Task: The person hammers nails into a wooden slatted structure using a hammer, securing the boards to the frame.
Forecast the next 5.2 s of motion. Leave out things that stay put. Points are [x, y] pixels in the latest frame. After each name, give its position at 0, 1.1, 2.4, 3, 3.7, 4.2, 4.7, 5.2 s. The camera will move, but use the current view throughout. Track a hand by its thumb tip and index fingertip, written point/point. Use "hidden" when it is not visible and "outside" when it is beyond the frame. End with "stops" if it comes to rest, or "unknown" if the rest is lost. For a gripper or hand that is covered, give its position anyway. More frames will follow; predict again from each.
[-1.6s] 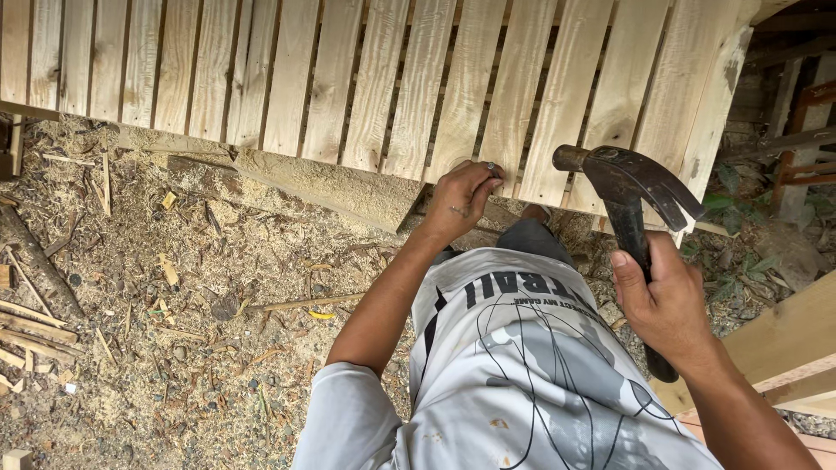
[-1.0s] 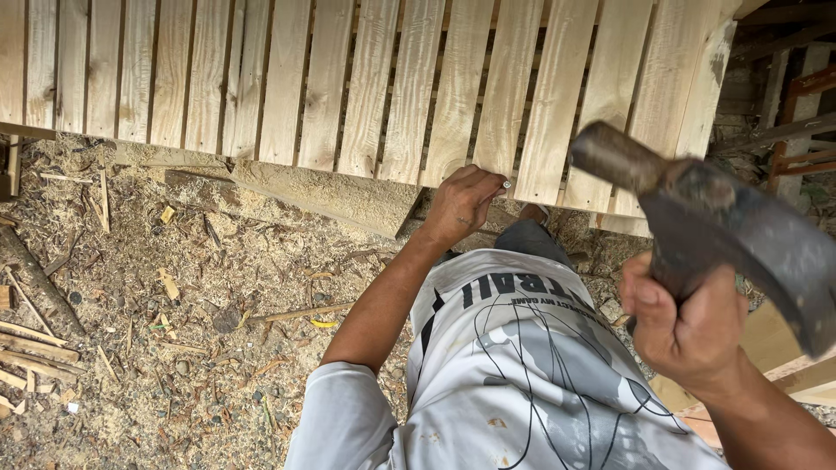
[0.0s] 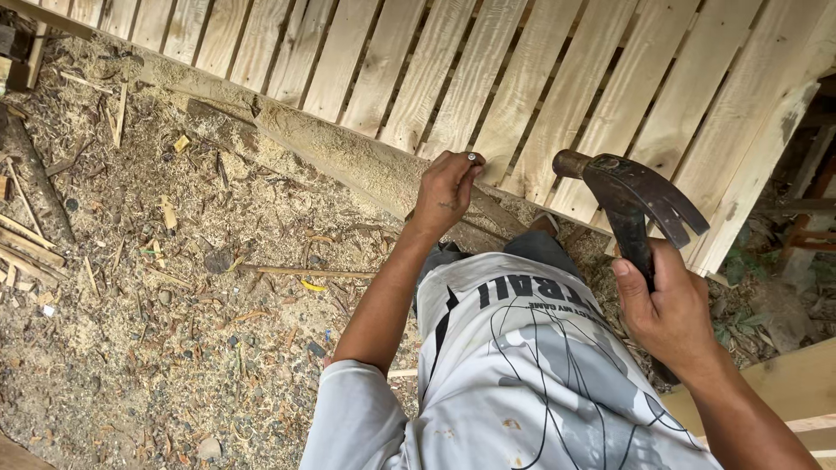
claw hammer with black handle: [627, 225] [574, 189] [637, 188] [548, 194] [680, 138] [570, 179] [573, 158] [516, 167]
large metal nail: [472, 158] [489, 161] [482, 158] [486, 164] [404, 162] [439, 147] [444, 146] [447, 155]
left hand: [478, 167]/[481, 166] [479, 167]/[487, 167] [475, 170]/[480, 166] [478, 173]/[488, 173] [412, 160]/[414, 155] [434, 158]/[435, 152] [437, 154]/[439, 149] [437, 161]/[445, 159]
right hand: [619, 263]/[633, 257] [570, 223]/[585, 210] [617, 225]/[636, 221] [556, 236]/[575, 230] [661, 176]/[656, 170] [553, 220]/[557, 227] [551, 203]/[564, 203] [511, 207]/[530, 203]

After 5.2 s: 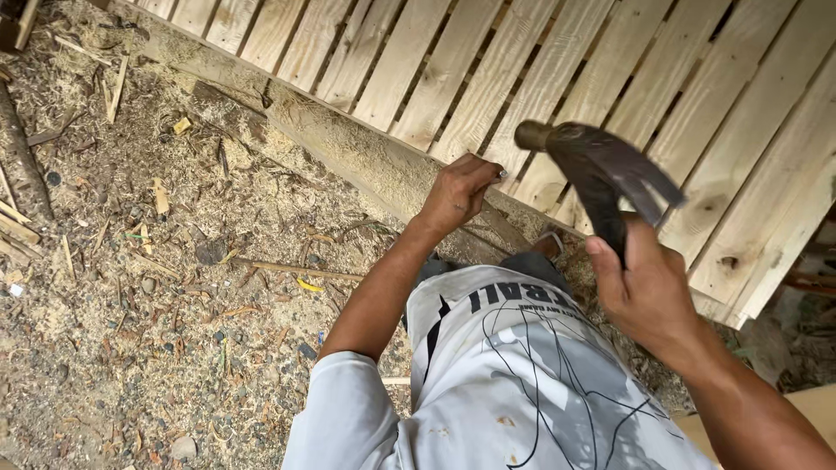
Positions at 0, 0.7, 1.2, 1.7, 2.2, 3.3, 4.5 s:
claw hammer with black handle: [601, 202] [652, 193] [594, 175] [651, 127] [558, 147] [518, 82] [477, 138]
large metal nail: [502, 175] [423, 121] [447, 138] [448, 140] [387, 123] [410, 124] [352, 102]
left hand: [490, 180]/[499, 179] [434, 128]/[439, 133] [444, 150]/[445, 148] [445, 149]/[447, 147] [406, 124]/[414, 124] [408, 133]/[408, 131] [356, 114]/[357, 108]
right hand: [593, 243]/[609, 240] [631, 231]/[635, 234] [580, 214]/[591, 220] [603, 181]/[612, 163] [548, 186]/[564, 189] [485, 139]/[509, 131] [470, 177]/[480, 185]

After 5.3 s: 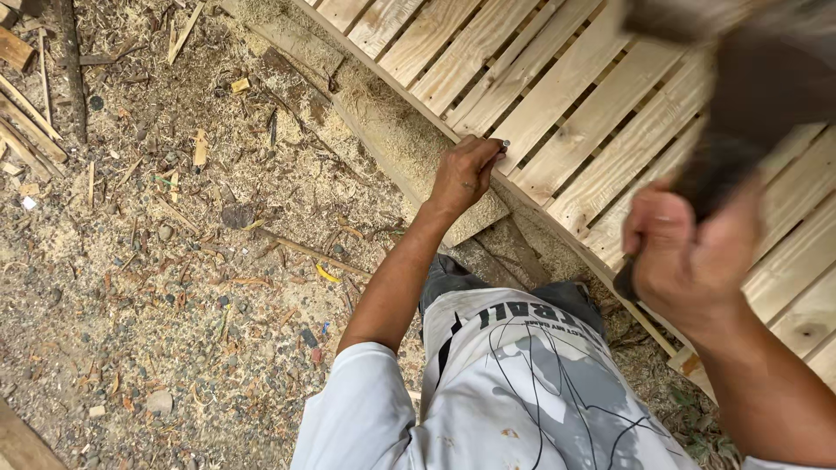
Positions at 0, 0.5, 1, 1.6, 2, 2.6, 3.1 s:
claw hammer with black handle: [725, 154] [692, 162] [600, 176] [579, 150] [557, 131] [536, 134] [636, 206]
large metal nail: [504, 145] [491, 133] [458, 101] [466, 107] [468, 109] [476, 125] hidden
left hand: [500, 152]/[500, 149] [491, 140]/[493, 141] [459, 112]/[461, 112] [468, 119]/[466, 120] [467, 120]/[467, 119] [467, 118]/[473, 119] [366, 190]/[373, 192]
right hand: [643, 195]/[655, 189] [643, 211]/[653, 210] [583, 213]/[592, 222] [561, 189]/[572, 192] [545, 176]/[559, 177] [534, 169]/[551, 170] [622, 227]/[621, 238]

